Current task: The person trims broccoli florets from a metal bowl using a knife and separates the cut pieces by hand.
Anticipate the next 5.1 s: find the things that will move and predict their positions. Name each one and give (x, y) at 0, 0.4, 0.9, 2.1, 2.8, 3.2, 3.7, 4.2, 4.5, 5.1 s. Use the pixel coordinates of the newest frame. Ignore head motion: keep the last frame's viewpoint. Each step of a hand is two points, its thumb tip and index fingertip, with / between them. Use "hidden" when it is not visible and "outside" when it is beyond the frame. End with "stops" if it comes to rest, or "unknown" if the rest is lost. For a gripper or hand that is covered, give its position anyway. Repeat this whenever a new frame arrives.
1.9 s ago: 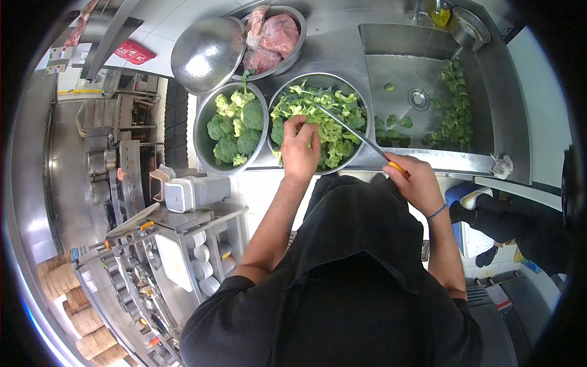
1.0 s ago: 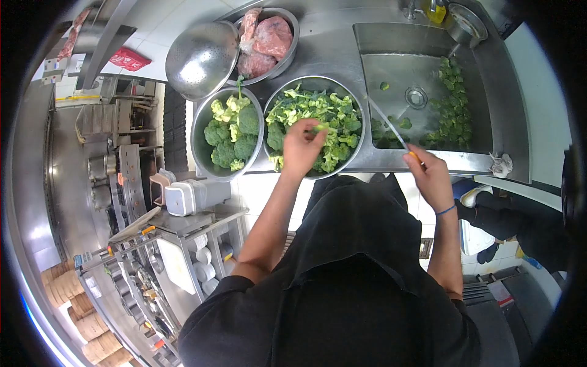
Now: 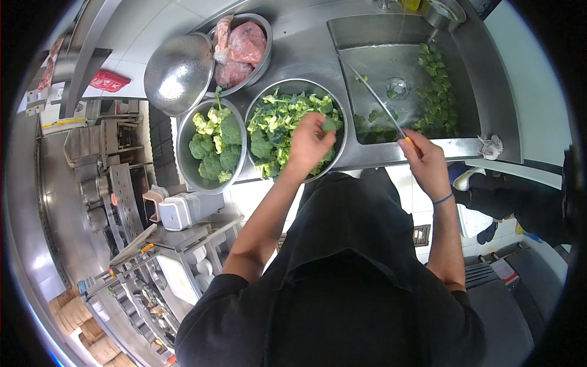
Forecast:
long knife with orange handle: (387, 111) (342, 140) (344, 149) (337, 155) (336, 148) (378, 134) (420, 137) (403, 152) (350, 165) (322, 173)
small broccoli floret: (328, 125) (289, 119) (274, 118) (281, 137) (293, 142) (308, 141) (385, 89) (385, 89) (385, 89) hidden
small broccoli floret: hidden hidden hidden hidden hidden hidden hidden (300, 109) (292, 129) (273, 144)
left hand: (329, 132)/(324, 118) (290, 121)/(287, 118) (279, 118)/(268, 114) (272, 138)/(267, 135) (282, 139)/(288, 139) (311, 137)/(307, 133) (323, 117)/(326, 100) (294, 111)/(292, 103) (278, 127)/(285, 122) (265, 140)/(268, 141)
right hand: (400, 143)/(402, 134) (367, 172)/(369, 155) (374, 181)/(375, 163) (368, 185)/(367, 167) (365, 178)/(365, 161) (391, 159)/(396, 144) (425, 168)/(430, 157) (416, 185)/(419, 173) (375, 199)/(379, 183) (351, 208)/(354, 190)

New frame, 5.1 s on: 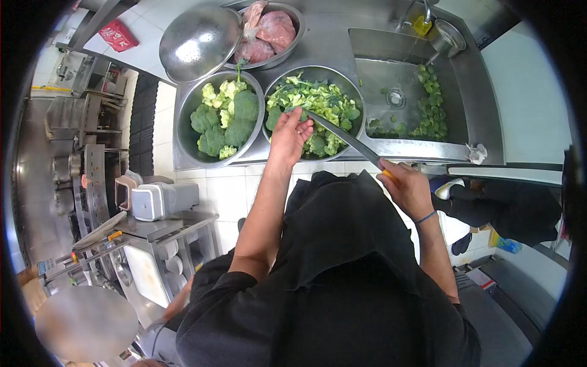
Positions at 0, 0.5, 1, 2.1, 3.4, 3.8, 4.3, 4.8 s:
long knife with orange handle: (355, 143) (340, 144) (342, 136) (360, 132) (359, 131) (361, 127) (360, 133) (355, 132)
left hand: (296, 109)/(296, 112) (293, 114)/(292, 115) (303, 124)/(294, 113) (297, 122)/(292, 111) (308, 120)/(298, 107) (308, 122)/(302, 109) (306, 122)/(297, 110) (303, 121)/(292, 108)
right hand: (381, 178)/(383, 161) (365, 179)/(370, 162) (357, 162)/(360, 149) (390, 160)/(390, 146) (388, 156)/(387, 143) (379, 149)/(380, 138) (391, 161)/(391, 147) (391, 161)/(391, 146)

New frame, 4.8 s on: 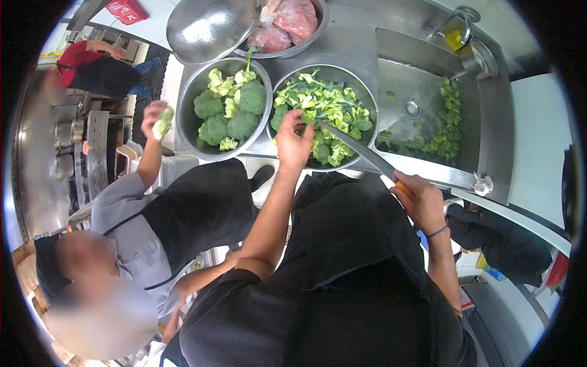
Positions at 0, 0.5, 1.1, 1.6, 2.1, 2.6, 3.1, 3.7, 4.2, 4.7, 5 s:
long knife with orange handle: (363, 151) (367, 153) (366, 151) (365, 150) (363, 146) (362, 141) (364, 148) (363, 136) (440, 126) (420, 138) (403, 134)
small broccoli floret: (308, 117) (310, 118) (310, 116) (310, 118) (308, 118) (310, 125) (308, 115) (308, 130) (399, 122) hidden hidden
left hand: (311, 126)/(301, 111) (311, 126)/(301, 112) (313, 124)/(302, 112) (311, 125)/(303, 114) (309, 124)/(301, 116) (312, 129)/(310, 117) (310, 121)/(302, 108) (315, 126)/(305, 116) (387, 123)/(379, 104) (291, 122)/(286, 107) (302, 124)/(293, 102)
right hand: (394, 191)/(398, 174) (393, 190)/(397, 171) (391, 188)/(396, 170) (391, 186)/(394, 170) (387, 180)/(390, 164) (382, 175)/(387, 160) (390, 187)/(392, 171) (383, 169)/(387, 155) (446, 165)/(448, 158) (427, 170)/(430, 162) (413, 162)/(418, 153)

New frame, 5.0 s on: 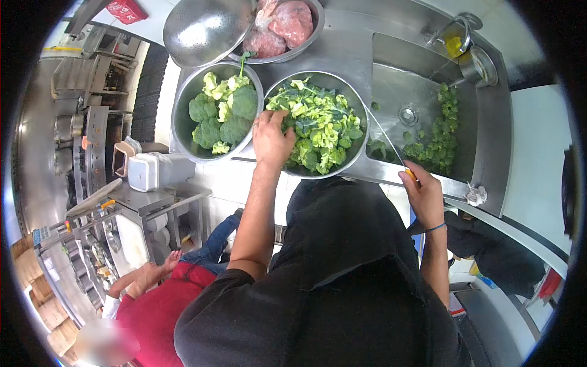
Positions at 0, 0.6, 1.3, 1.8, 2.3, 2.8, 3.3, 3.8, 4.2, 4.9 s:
long knife with orange handle: (392, 145) (385, 145) (367, 159) (364, 156) (361, 159) (356, 158) (350, 156) (352, 148) (353, 160) (353, 165)
small broccoli floret: hidden hidden (309, 121) (309, 122) (306, 121) (307, 129) (301, 134) (301, 139) (300, 145) (302, 140)
left hand: (291, 131)/(283, 110) (298, 115)/(299, 101) (313, 129)/(305, 116) (308, 128)/(300, 119) (306, 127)/(299, 129) (309, 135)/(302, 130) (303, 140)/(296, 130) (305, 142)/(300, 131) (308, 148)/(298, 139) (309, 146)/(296, 130)
right hand: (400, 174)/(406, 164) (395, 177)/(402, 166) (385, 190)/(390, 176) (388, 192)/(392, 178) (384, 195)/(389, 179) (378, 191)/(382, 176) (375, 191)/(379, 175) (372, 180)/(377, 166) (379, 195)/(383, 179) (379, 198)/(383, 182)

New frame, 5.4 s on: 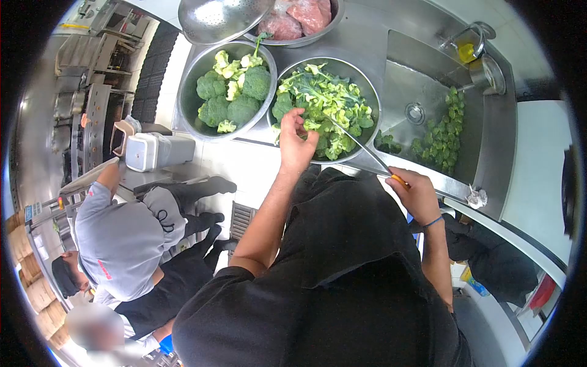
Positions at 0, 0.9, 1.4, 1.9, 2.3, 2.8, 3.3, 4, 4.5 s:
long knife with orange handle: (369, 151) (435, 144) (425, 144) (385, 154) (375, 144) (368, 142) (368, 130) (367, 145) (364, 149)
small broccoli floret: hidden hidden hidden (331, 113) (318, 112) (313, 113) (315, 120) stops
left hand: (310, 132)/(301, 111) (344, 117)/(343, 106) (368, 128)/(361, 115) (331, 114)/(330, 106) (311, 108)/(312, 105) (312, 114)/(311, 109) (325, 128)/(315, 115) (321, 131)/(313, 117) (316, 132)/(309, 117)
right hand: (387, 183)/(391, 169) (438, 180)/(442, 171) (428, 177)/(435, 169) (402, 193)/(408, 178) (400, 186)/(406, 169) (392, 182)/(398, 164) (386, 168)/(393, 152) (383, 174)/(387, 161) (384, 181)/(388, 168)

